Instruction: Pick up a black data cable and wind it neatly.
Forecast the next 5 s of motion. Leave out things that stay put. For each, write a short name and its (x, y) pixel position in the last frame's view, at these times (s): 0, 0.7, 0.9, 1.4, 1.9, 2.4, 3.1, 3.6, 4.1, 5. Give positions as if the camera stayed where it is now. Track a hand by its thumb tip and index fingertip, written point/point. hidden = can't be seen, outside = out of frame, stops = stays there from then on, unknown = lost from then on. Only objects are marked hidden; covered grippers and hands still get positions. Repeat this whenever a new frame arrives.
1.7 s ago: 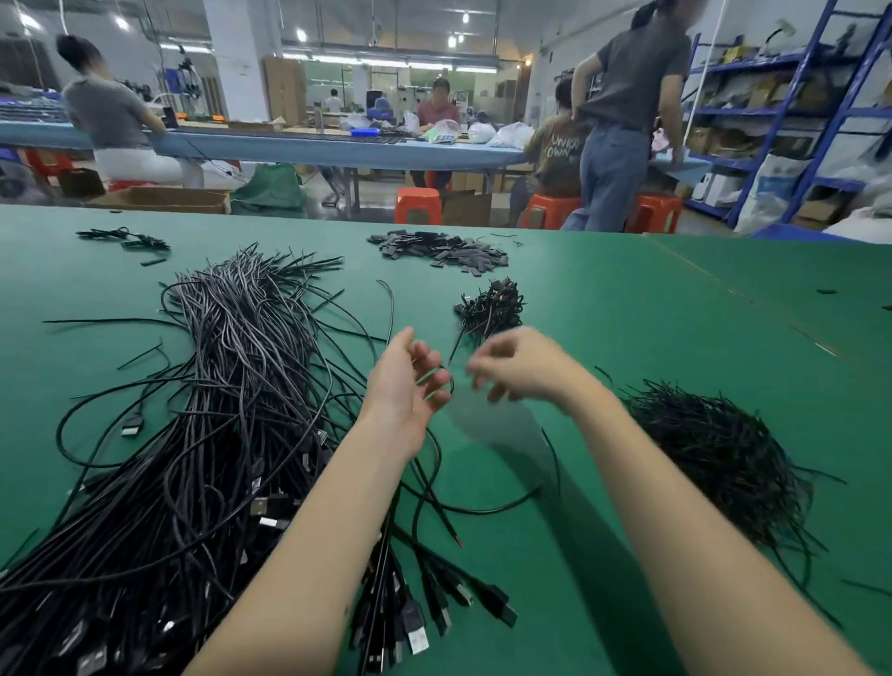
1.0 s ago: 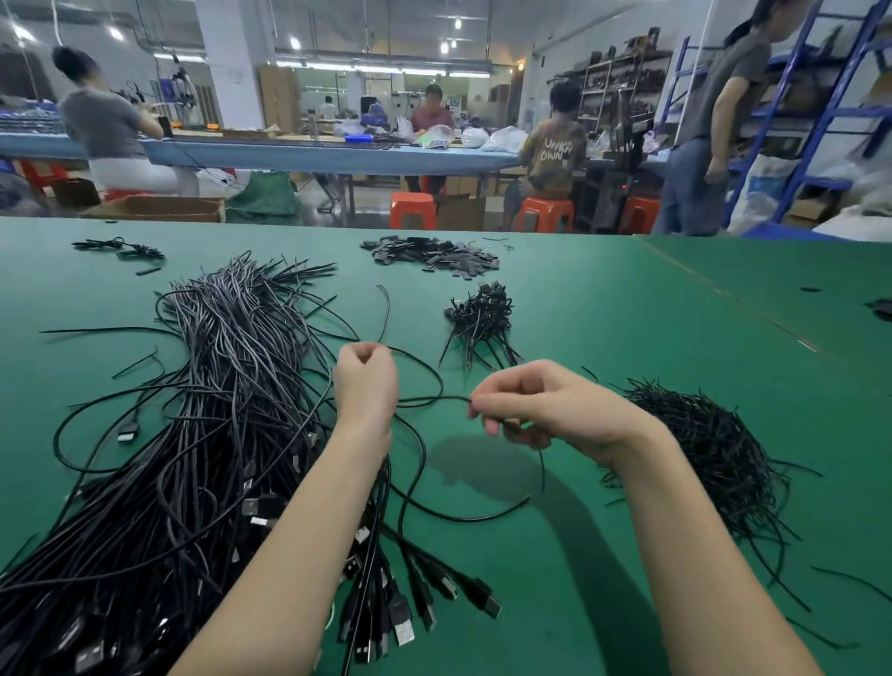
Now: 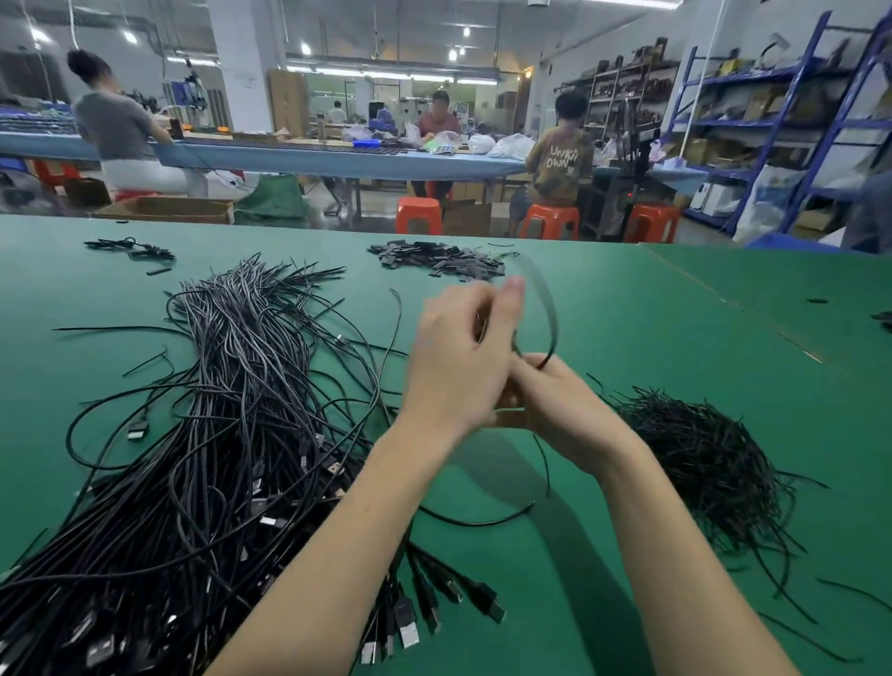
black USB data cable: (549, 321) (502, 410) (518, 452) (502, 483) (496, 439) (544, 350) (463, 389) (468, 376) (457, 368) (458, 365)
left hand: (511, 277)/(510, 328) (409, 345)/(414, 338) (433, 340)/(431, 329) (473, 332)/(494, 341) (426, 321)/(460, 325) (507, 335)/(550, 390) (447, 304)/(507, 319) (458, 320)/(501, 355) (456, 308)/(513, 322) (433, 325)/(475, 326)
right hand: (490, 353)/(471, 383) (586, 354)/(576, 464) (544, 382)/(600, 483) (472, 378)/(486, 381) (489, 443)/(494, 492) (556, 340)/(553, 337) (530, 456)/(520, 454) (503, 366)/(493, 367) (527, 431)/(526, 415) (494, 405)/(500, 380)

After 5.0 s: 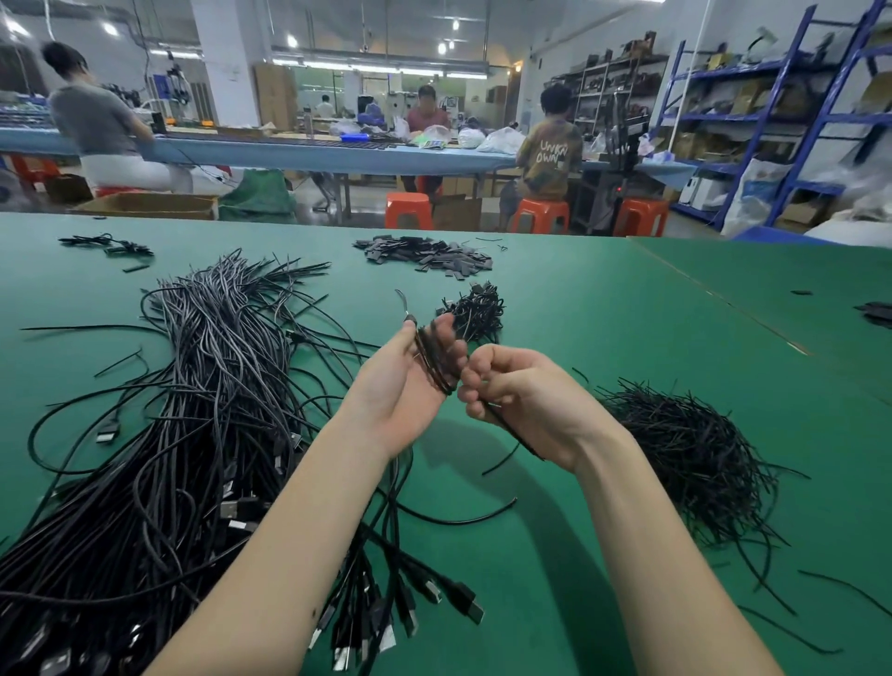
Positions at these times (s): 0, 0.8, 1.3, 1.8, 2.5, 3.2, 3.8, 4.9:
black USB data cable: (439, 362) (473, 389) (468, 364) (489, 352) (453, 364) (460, 370) (460, 369) (473, 390)
black twist tie: (502, 460) (502, 460) (502, 460) (502, 460) (495, 441) (471, 368) (487, 370) (495, 368)
left hand: (414, 322)/(456, 322) (466, 332)/(471, 359) (467, 363)/(484, 363) (495, 353)/(500, 359) (444, 362)/(442, 364) (455, 360)/(457, 365) (460, 354)/(455, 365) (495, 379)/(494, 375)
right hand: (476, 403)/(481, 377) (482, 358)/(465, 365) (477, 348)/(467, 348) (489, 332)/(489, 353) (507, 440)/(516, 449) (478, 368)/(461, 360) (487, 371)/(500, 365) (506, 367)/(498, 367)

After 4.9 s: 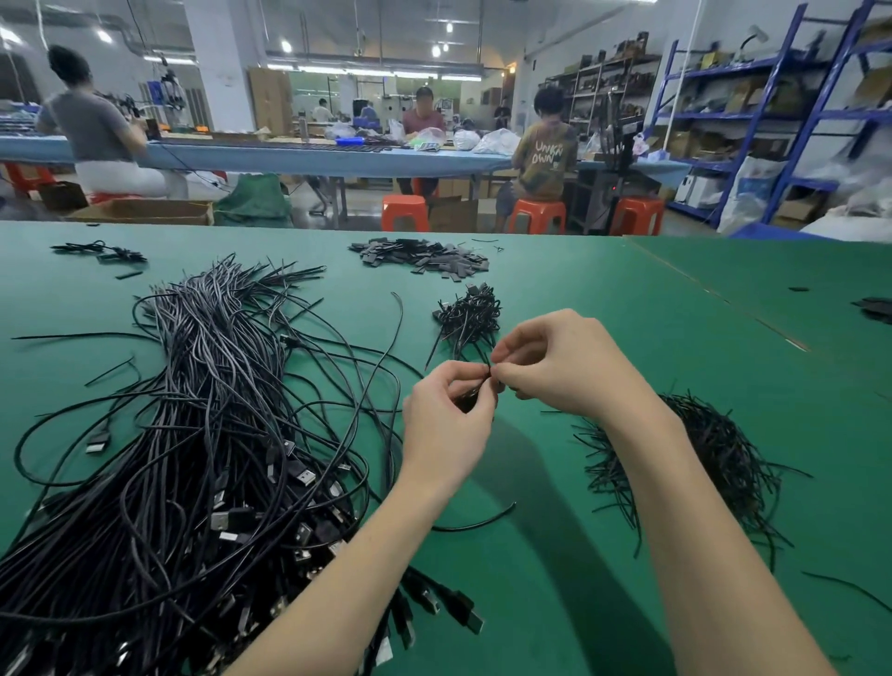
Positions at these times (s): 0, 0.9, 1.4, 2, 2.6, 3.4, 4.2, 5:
black USB data cable: (470, 393) (468, 376) (461, 352) (463, 365) (459, 363) (452, 365) stops
black twist tie: (491, 371) (476, 349) (471, 357) (471, 349) (472, 354) (464, 354) (463, 355) (457, 357)
left hand: (492, 382)/(491, 377) (469, 353)/(475, 347) (470, 356)/(464, 323) (473, 356)/(479, 326) (471, 352)/(478, 334) (464, 354)/(471, 337) (461, 353)/(466, 335) (454, 347)/(455, 332)
right hand: (504, 369)/(495, 369) (482, 353)/(483, 358) (475, 360)/(473, 367) (477, 348)/(478, 355) (477, 365)/(477, 349) (469, 362)/(472, 355) (466, 357)/(467, 377) (458, 358)/(457, 366)

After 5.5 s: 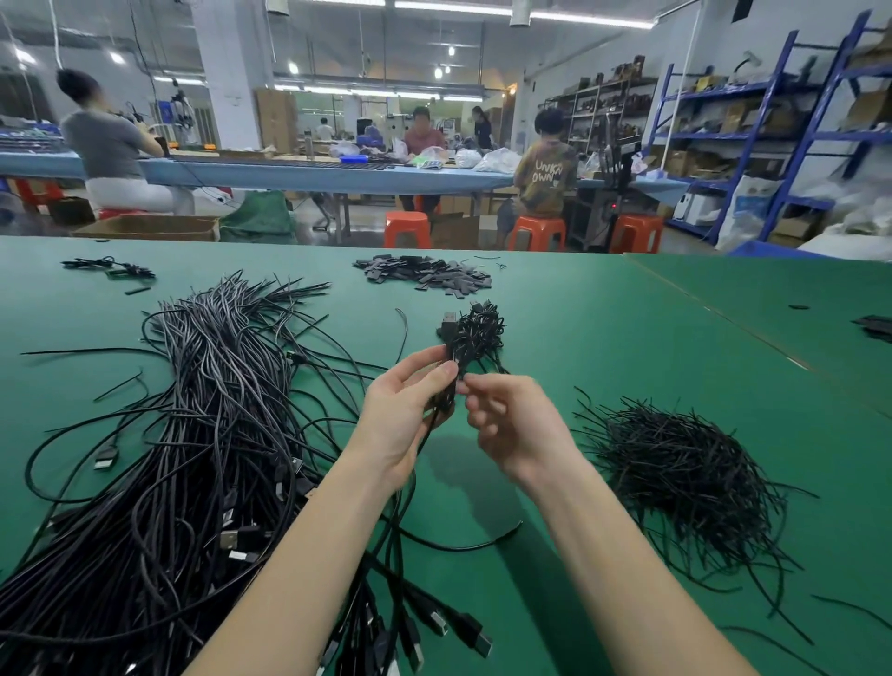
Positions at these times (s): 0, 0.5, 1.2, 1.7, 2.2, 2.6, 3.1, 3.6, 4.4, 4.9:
black USB data cable: (447, 379) (447, 387) (449, 378) (475, 355) (464, 330) hidden hidden hidden hidden hidden
black USB data cable: hidden hidden hidden hidden hidden hidden (378, 459) (418, 428) (525, 347) (469, 382)
left hand: (456, 367)/(455, 350) (456, 373)/(455, 366) (450, 368)/(438, 357) (442, 373)/(441, 368) (433, 383)/(431, 385) (420, 345)/(424, 375) (364, 323)/(378, 360) (414, 374)/(419, 406) (431, 362)/(433, 408) (455, 357)/(414, 352)
right hand: (463, 382)/(463, 387) (459, 396)/(464, 380) (460, 374)/(452, 390) (467, 342)/(469, 341) (465, 333)/(469, 305) (434, 382)/(428, 385) (387, 466)/(366, 469) (439, 431)/(425, 413) (606, 339)/(600, 339) (484, 386)/(473, 395)

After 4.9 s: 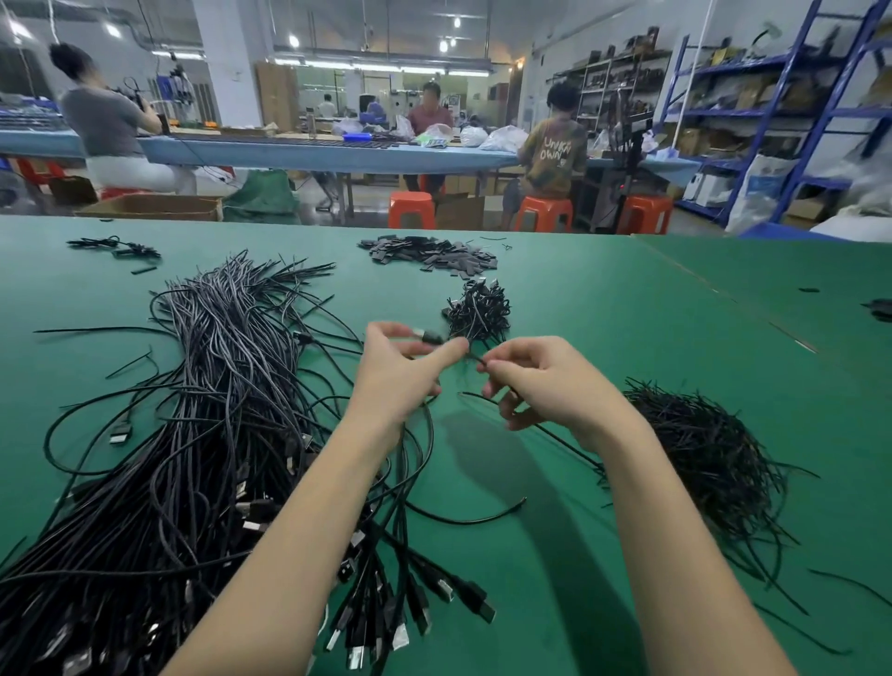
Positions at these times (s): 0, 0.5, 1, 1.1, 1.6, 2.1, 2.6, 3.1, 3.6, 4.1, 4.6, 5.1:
black USB data cable: (477, 361) (478, 405) (469, 407) (465, 392) (452, 376) (467, 422) (442, 355) (464, 393) (456, 375) (447, 370) (462, 357) (466, 355)
left hand: (464, 336)/(422, 331) (422, 309)/(469, 318) (466, 321)/(517, 355) (480, 341)/(522, 386) (433, 311)/(485, 323) (491, 371)/(512, 415) (415, 311)/(463, 318) (463, 342)/(511, 372) (447, 331)/(482, 354) (429, 324)/(440, 338) (452, 339)/(455, 352) (457, 356)/(475, 355)
right hand: (492, 366)/(481, 374) (453, 378)/(447, 401) (494, 391)/(505, 392) (512, 357)/(515, 355) (486, 464)/(486, 454) (509, 383)/(484, 374) (465, 391)/(463, 382) (509, 397)/(497, 386) (481, 360)/(460, 359) (471, 392)/(466, 393) (465, 354)/(466, 350) (464, 335)/(469, 327)

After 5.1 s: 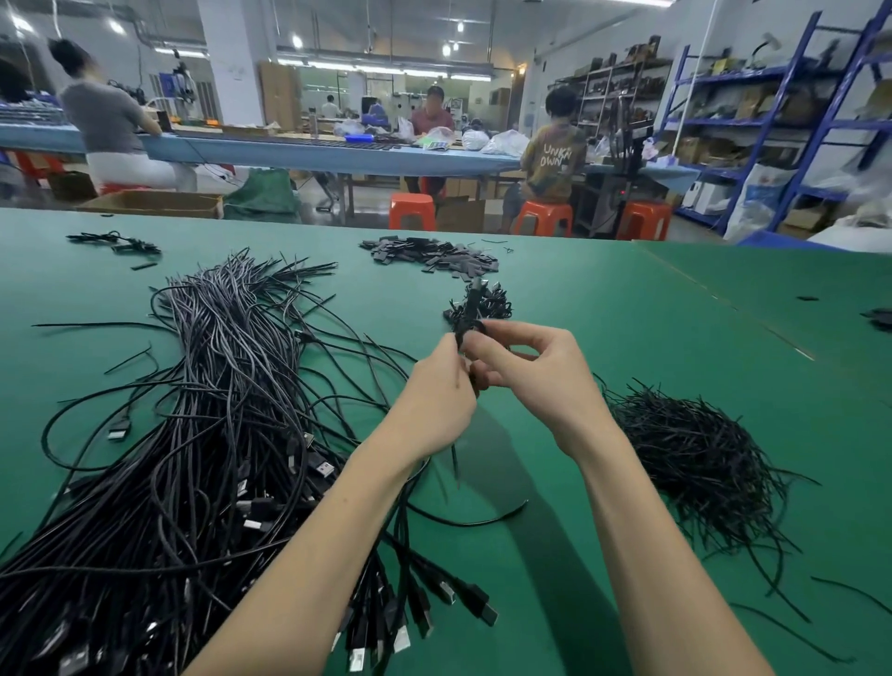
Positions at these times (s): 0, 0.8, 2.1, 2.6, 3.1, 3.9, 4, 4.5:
black USB data cable: (468, 355) (462, 393) (476, 381) (463, 372) (524, 387) (471, 376) (475, 368) (451, 358)
black twist tie: hidden (575, 398) (485, 363) (483, 350) (528, 394) (479, 353) (475, 351) (461, 341)
left hand: (460, 356)/(478, 355) (459, 366)/(451, 367) (476, 371)/(475, 372) (458, 355)/(467, 359) (516, 384)/(499, 392) (483, 362)/(472, 357) (477, 356)/(465, 353) (468, 351)/(464, 343)
right hand: (467, 335)/(472, 328) (578, 403)/(568, 402) (502, 356)/(495, 356) (498, 354)/(505, 351) (530, 406)/(542, 375) (492, 350)/(510, 352) (494, 349)/(511, 351) (467, 345)/(471, 342)

